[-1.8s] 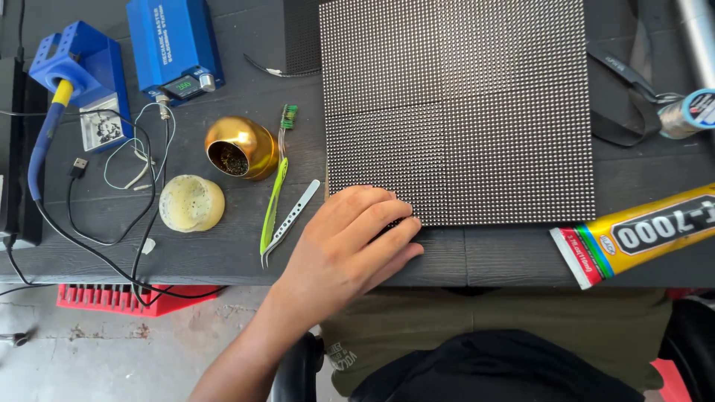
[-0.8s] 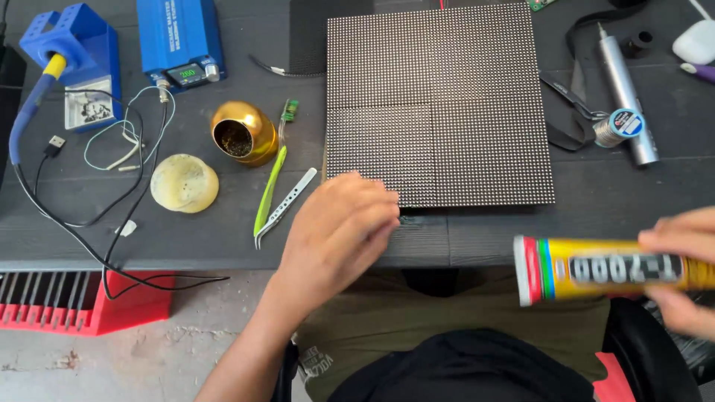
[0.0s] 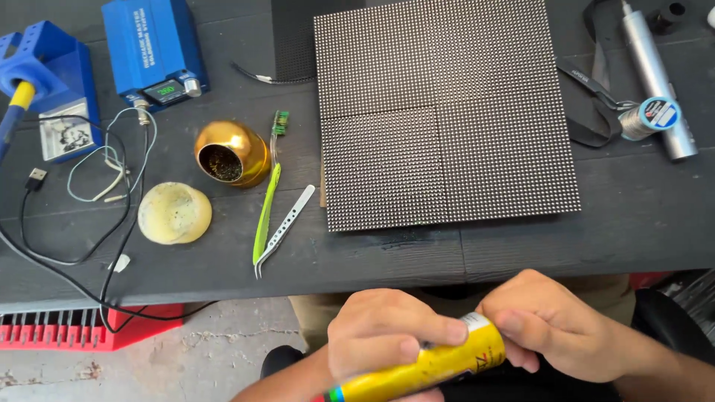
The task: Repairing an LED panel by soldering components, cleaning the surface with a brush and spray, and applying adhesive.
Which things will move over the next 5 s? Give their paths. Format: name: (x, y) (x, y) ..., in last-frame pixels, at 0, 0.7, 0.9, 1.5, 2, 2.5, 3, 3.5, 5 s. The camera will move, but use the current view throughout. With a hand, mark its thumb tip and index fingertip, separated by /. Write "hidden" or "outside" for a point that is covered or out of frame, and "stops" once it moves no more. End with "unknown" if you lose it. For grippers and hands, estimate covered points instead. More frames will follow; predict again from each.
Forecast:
yellow T-7000 adhesive tube: (419, 366) (377, 291) (382, 291) (390, 303) (377, 298) (379, 284) (381, 276) stops
small white cap with pin: hidden (464, 265) (463, 268) (481, 285) (515, 244) (473, 227) stops
left hand: (437, 392)/(413, 350) (366, 304)/(360, 271) (373, 302)/(364, 271) (386, 316)/(379, 277) (370, 323)/(370, 291) (383, 299)/(383, 273) (386, 288)/(385, 261) (385, 285)/(382, 260) (385, 296)/(373, 275)
right hand: (504, 311)/(523, 360) (469, 281)/(445, 270) (461, 277)/(455, 263) (480, 295)/(476, 273) (517, 251)/(521, 240) (465, 237)/(475, 230) (464, 237)/(470, 226) (463, 238)/(470, 226) (463, 234)/(469, 217)

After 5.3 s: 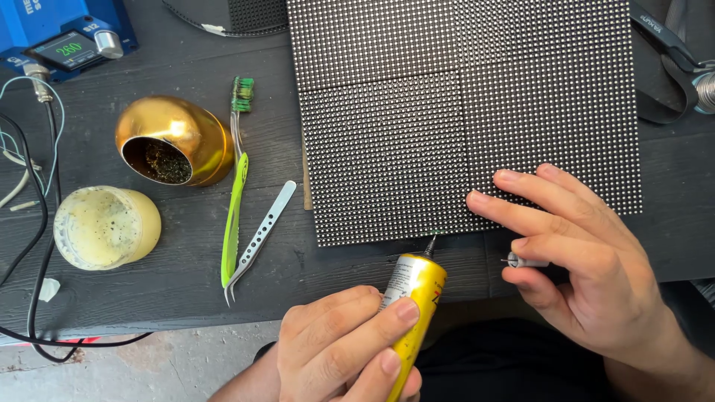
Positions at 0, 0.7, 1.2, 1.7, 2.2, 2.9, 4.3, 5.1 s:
yellow T-7000 adhesive tube: (402, 336) (404, 335) (405, 335) (405, 336) (400, 339) (397, 342) (411, 345) (416, 346)
left hand: (409, 383)/(390, 354) (413, 382)/(395, 355) (413, 382)/(395, 357) (415, 383)/(397, 354) (411, 384)/(393, 357) (408, 389)/(390, 362) (423, 385)/(412, 342) (431, 387)/(422, 354)

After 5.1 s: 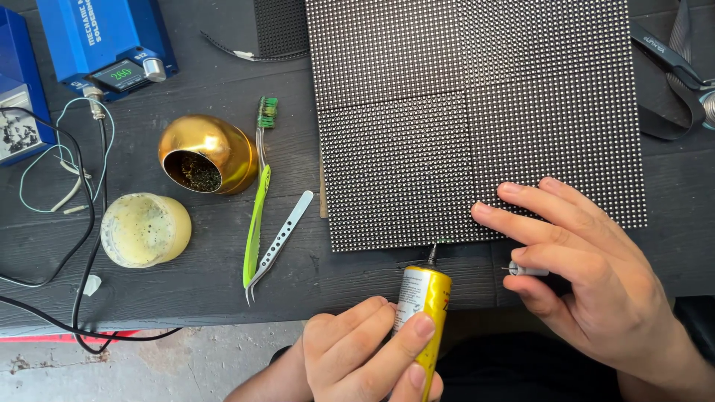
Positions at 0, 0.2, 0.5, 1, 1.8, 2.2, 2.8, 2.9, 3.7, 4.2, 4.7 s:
yellow T-7000 adhesive tube: (416, 345) (415, 345) (417, 346) (423, 345) (433, 346) (441, 347) (452, 347) (451, 348) (454, 351) stops
left hand: (430, 385)/(421, 352) (430, 385)/(420, 351) (429, 382)/(418, 343) (435, 384)/(427, 342) (454, 387)/(441, 344) (460, 386)/(451, 361) (471, 379)/(468, 365) (475, 382)/(469, 364) (470, 384)/(466, 353) (473, 388)/(473, 366) (475, 384)/(475, 359)

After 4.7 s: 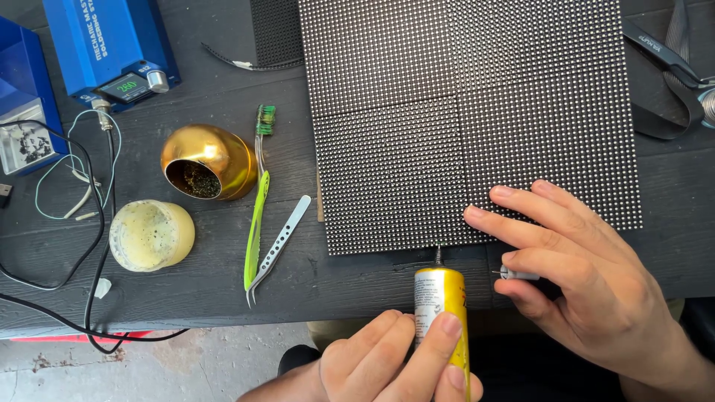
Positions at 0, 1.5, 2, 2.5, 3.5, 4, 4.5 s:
yellow T-7000 adhesive tube: (444, 347) (450, 348) (449, 349) (445, 351) (354, 352) (289, 233) (334, 218)
small white cap with pin: (518, 272) (521, 274) (522, 274) (522, 275) (518, 276) (499, 281) (501, 279)
left hand: (462, 382)/(458, 357) (471, 380)/(466, 360) (471, 385)/(467, 360) (463, 388)/(459, 363) (369, 387)/(347, 339) (320, 223)/(305, 190) (382, 212)/(366, 187)
right hand: (504, 287)/(510, 261) (508, 290)/(512, 264) (507, 291)/(514, 264) (503, 290)/(513, 263) (501, 285)/(509, 264) (486, 291)/(492, 269) (487, 288)/(494, 268)

